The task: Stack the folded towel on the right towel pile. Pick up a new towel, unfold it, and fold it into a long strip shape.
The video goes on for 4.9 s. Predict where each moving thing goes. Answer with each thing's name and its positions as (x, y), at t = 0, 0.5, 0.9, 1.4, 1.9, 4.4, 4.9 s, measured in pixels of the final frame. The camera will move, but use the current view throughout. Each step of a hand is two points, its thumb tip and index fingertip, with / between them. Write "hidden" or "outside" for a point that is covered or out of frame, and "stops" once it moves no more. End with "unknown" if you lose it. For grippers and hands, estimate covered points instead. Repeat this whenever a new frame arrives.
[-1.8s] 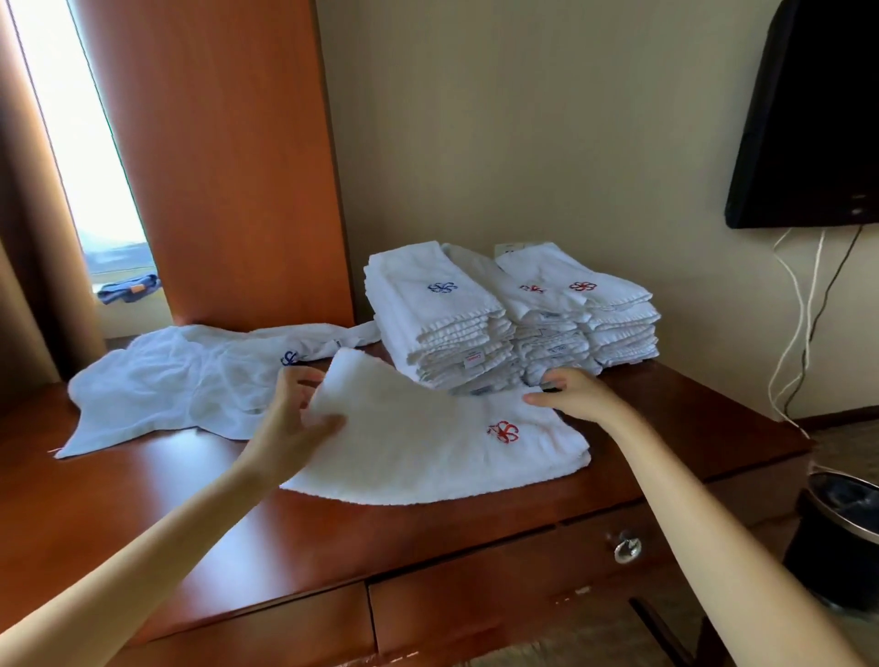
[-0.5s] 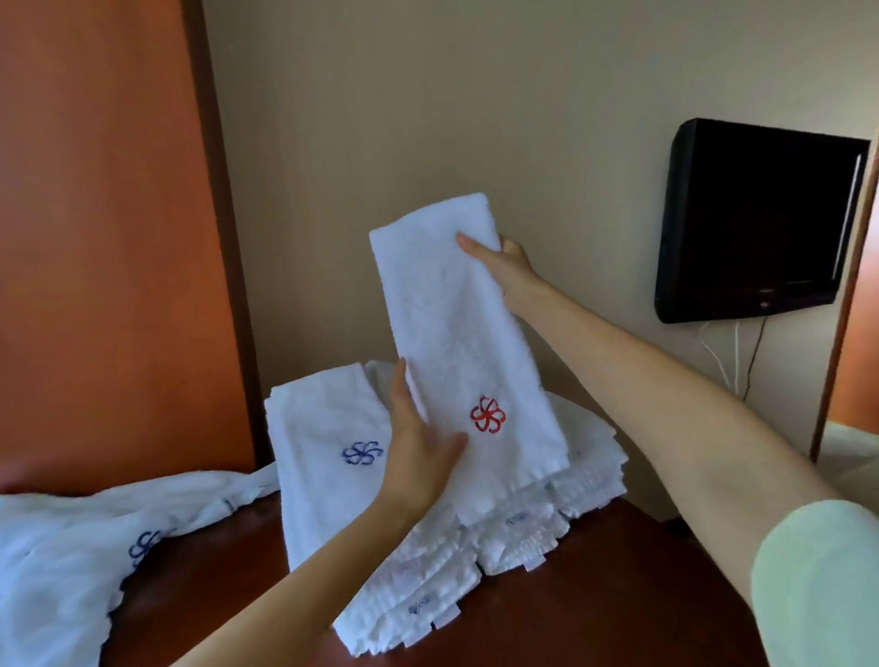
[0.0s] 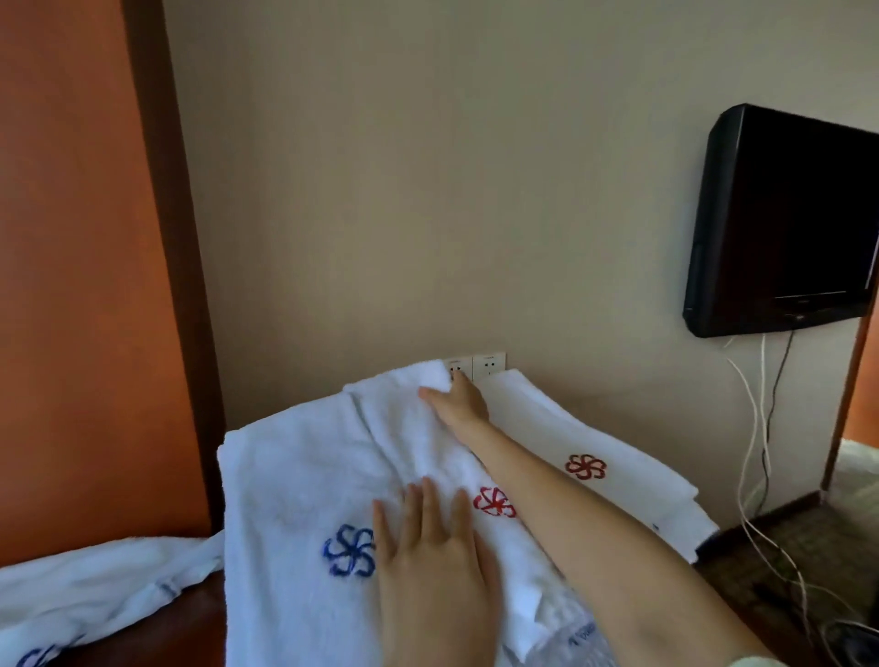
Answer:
white towel with red flower logo: (446, 468) (444, 474) (477, 471) (460, 398) stops
white towel with red flower logo: (41, 594) (41, 594) (41, 594) (41, 594) hidden outside hidden
left hand: (475, 558)/(469, 545) (475, 528)/(439, 488) (481, 579)/(474, 515) outside outside unknown
right hand: (420, 392)/(446, 379) (389, 421)/(391, 392) (470, 472)/(448, 441) outside outside outside/(48, 471) unknown

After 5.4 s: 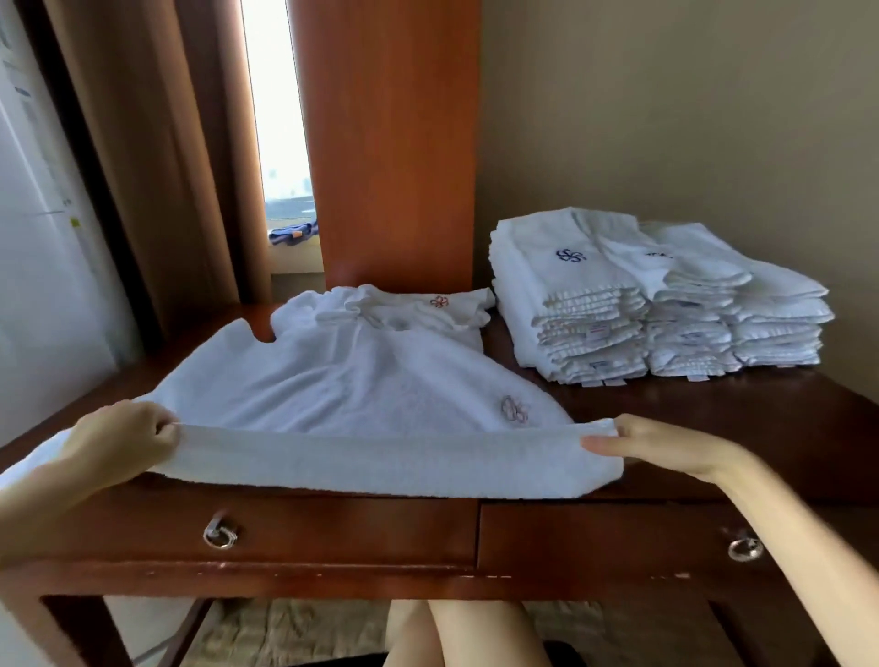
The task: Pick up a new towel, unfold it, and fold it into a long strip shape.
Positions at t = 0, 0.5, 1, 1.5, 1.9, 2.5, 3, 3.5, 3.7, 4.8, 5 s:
white towel with red flower logo: (357, 413) (355, 397) (348, 388) (364, 406) (361, 406) (406, 412) (382, 395) (371, 406) (374, 405) (366, 425) (355, 428)
left hand: (158, 431)/(159, 449) (300, 372)/(304, 337) (509, 447)/(518, 397) (539, 484)/(549, 428) (433, 432)/(440, 401) (190, 419)/(179, 375) (114, 368)/(101, 378) (109, 403)/(97, 413) (93, 430)/(96, 434) (69, 421)/(72, 416) (228, 393)/(230, 367)
right hand: (576, 441)/(588, 474) (552, 390)/(566, 405) (541, 380)/(541, 416) (583, 408)/(574, 358) (509, 395)/(502, 370) (467, 401)/(454, 377) (275, 449)/(283, 401) (288, 422)/(280, 413) (296, 449)/(294, 421) (392, 384)/(400, 393) (415, 399)/(415, 385)

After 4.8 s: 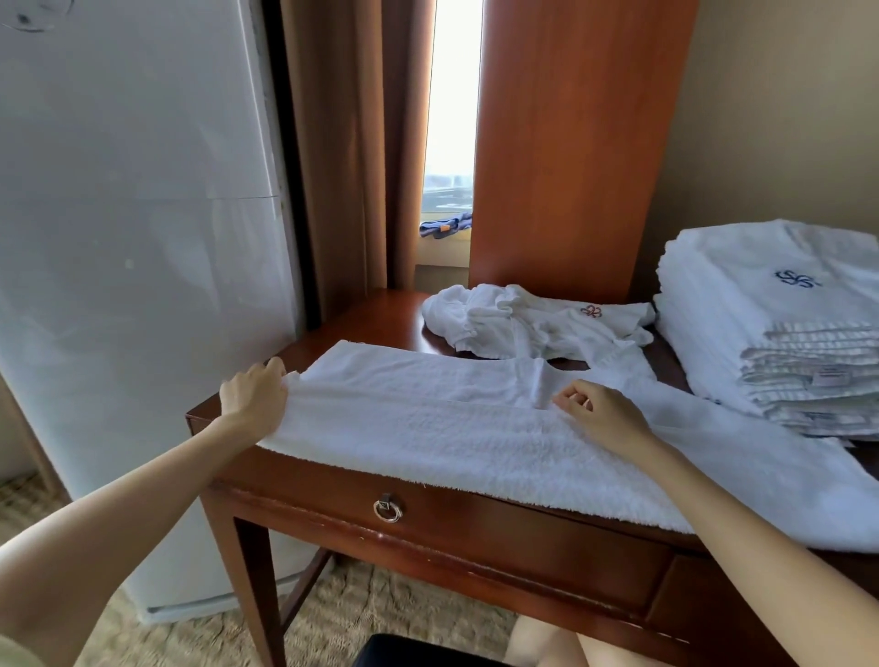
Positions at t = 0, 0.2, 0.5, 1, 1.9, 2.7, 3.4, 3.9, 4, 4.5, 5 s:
white towel with red flower logo: (529, 433) (517, 434) (514, 434) (539, 453) (534, 444) (559, 444) (559, 463) (550, 457) (545, 454) (544, 455) (526, 445)
left hand: (273, 377)/(273, 374) (399, 376)/(400, 352) (610, 411)/(599, 379) (594, 390)/(595, 370) (581, 378)/(583, 371) (602, 375)/(607, 367) (612, 470)/(627, 427) (566, 457)/(602, 425) (557, 444)/(597, 418) (569, 463)/(635, 447) (432, 402)/(474, 382)
right hand: (556, 395)/(561, 406) (582, 416)/(577, 400) (670, 400)/(667, 378) (654, 374)/(661, 402) (713, 424)/(736, 401) (853, 408)/(860, 408) outside (864, 548)/(844, 508) (843, 524)/(827, 499) outside/(862, 494) (614, 455)/(604, 418)

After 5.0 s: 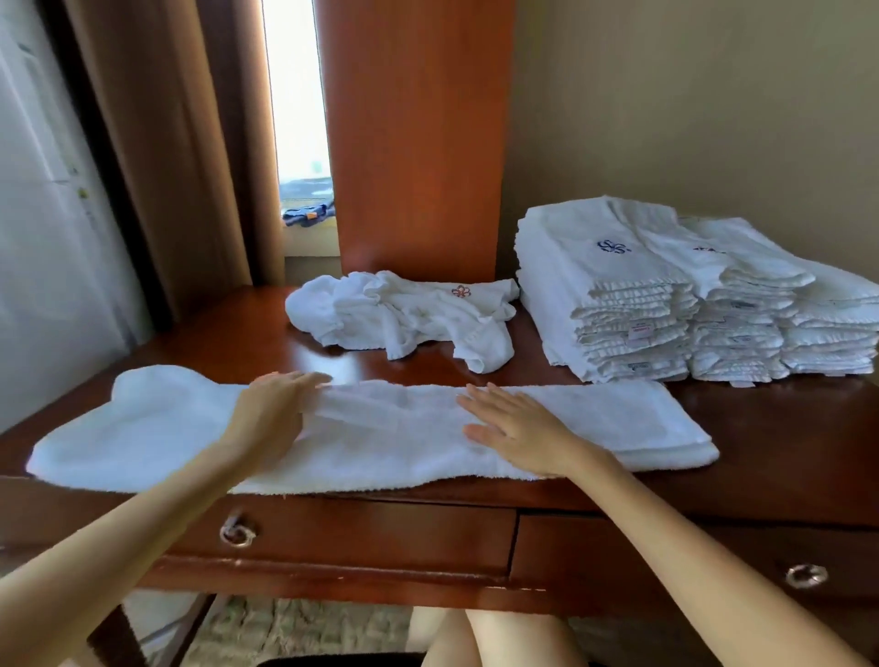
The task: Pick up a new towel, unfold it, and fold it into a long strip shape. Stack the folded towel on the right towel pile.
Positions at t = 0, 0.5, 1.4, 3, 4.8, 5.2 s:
white towel with red flower logo: (385, 435) (383, 427) (376, 426) (510, 409) (529, 389) (647, 315)
left hand: (279, 406)/(327, 377) (84, 372)/(125, 341) (70, 438)/(138, 385) (577, 317)/(583, 304) unknown
right hand: (466, 430)/(459, 395) (317, 421)/(301, 376) (308, 441)/(281, 420) (587, 334)/(580, 335) (671, 410)/(656, 373) unknown

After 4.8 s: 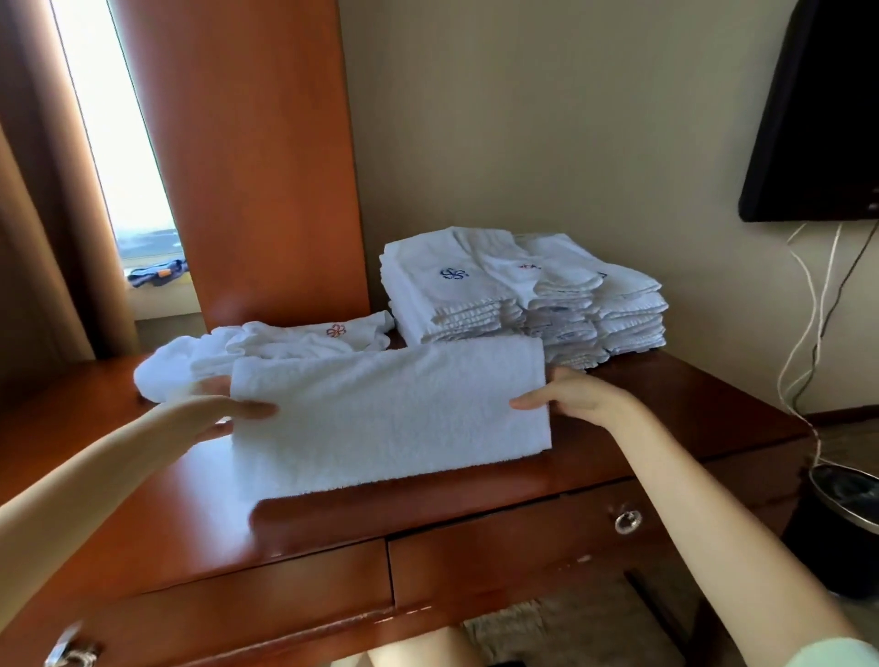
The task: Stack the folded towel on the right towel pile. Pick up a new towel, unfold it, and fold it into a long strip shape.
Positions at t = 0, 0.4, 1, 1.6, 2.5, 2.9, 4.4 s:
white towel with red flower logo: (391, 417) (479, 355) (580, 284) (571, 283) (570, 244) stops
white towel with red flower logo: (268, 344) (268, 344) (268, 344) (268, 344) (268, 344) (268, 344) (90, 391)
white towel with blue flower logo: (359, 379) (359, 379) (359, 379) (359, 379) (359, 379) (359, 379) (303, 389)

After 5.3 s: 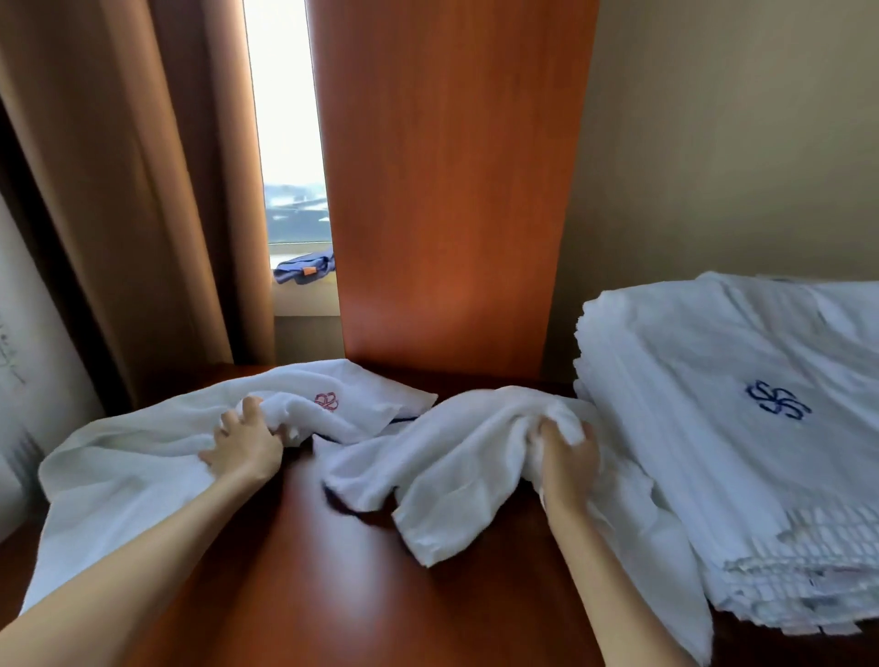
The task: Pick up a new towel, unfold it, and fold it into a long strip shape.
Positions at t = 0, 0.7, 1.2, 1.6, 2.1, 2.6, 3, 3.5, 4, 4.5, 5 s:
white towel with red flower logo: (206, 433) (200, 466) stops
white towel with blue flower logo: (515, 454) (519, 471) (481, 533) (450, 562) outside outside outside (385, 597) (342, 646) outside (338, 663)
left hand: (282, 427)/(252, 408) (385, 505)/(394, 460) (360, 552)/(357, 498) (264, 630)/(278, 605) outside outside/(101, 656) (178, 603)/(172, 518) (263, 449)/(278, 425) (164, 665)/(162, 557) outside/(4, 609) (228, 581)/(225, 561)
right hand: (545, 422)/(547, 421) (452, 501)/(483, 492) (427, 580)/(437, 499) (556, 580)/(582, 530) outside (322, 584)/(314, 543) (226, 588)/(241, 543) (271, 518)/(285, 480) (248, 555)/(246, 501) (135, 537)/(128, 501) (437, 489)/(425, 486)

